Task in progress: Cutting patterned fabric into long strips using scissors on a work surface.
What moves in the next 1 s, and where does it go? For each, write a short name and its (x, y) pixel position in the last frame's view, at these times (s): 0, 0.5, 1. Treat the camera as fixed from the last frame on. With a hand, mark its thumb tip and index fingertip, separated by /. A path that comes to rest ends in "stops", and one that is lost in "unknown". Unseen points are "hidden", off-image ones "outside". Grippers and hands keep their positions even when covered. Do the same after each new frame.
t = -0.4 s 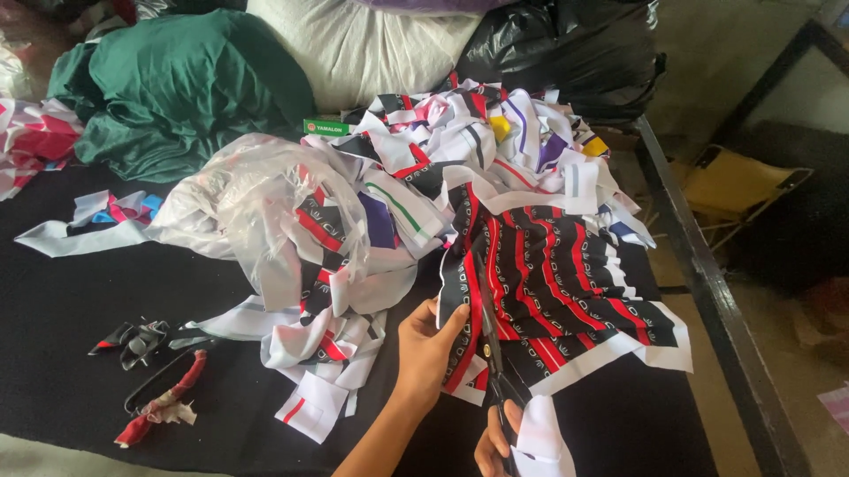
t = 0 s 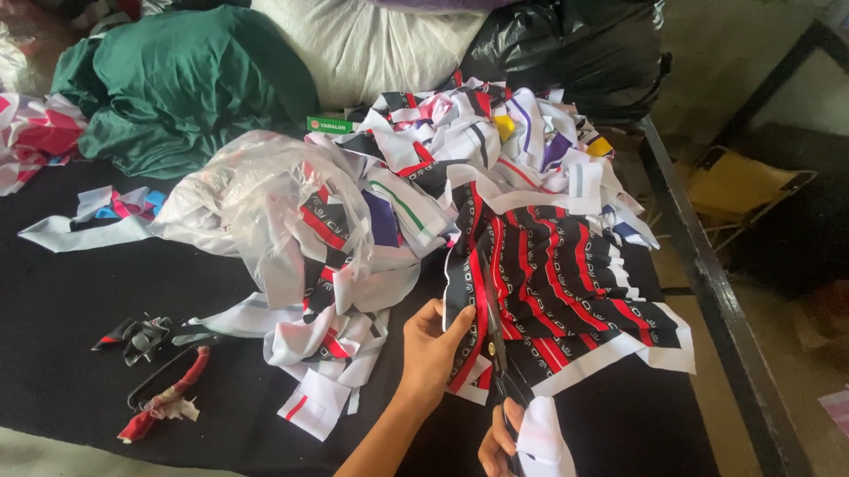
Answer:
right hand: (551, 427)/(522, 430) (550, 424)/(521, 430) (536, 415)/(518, 437)

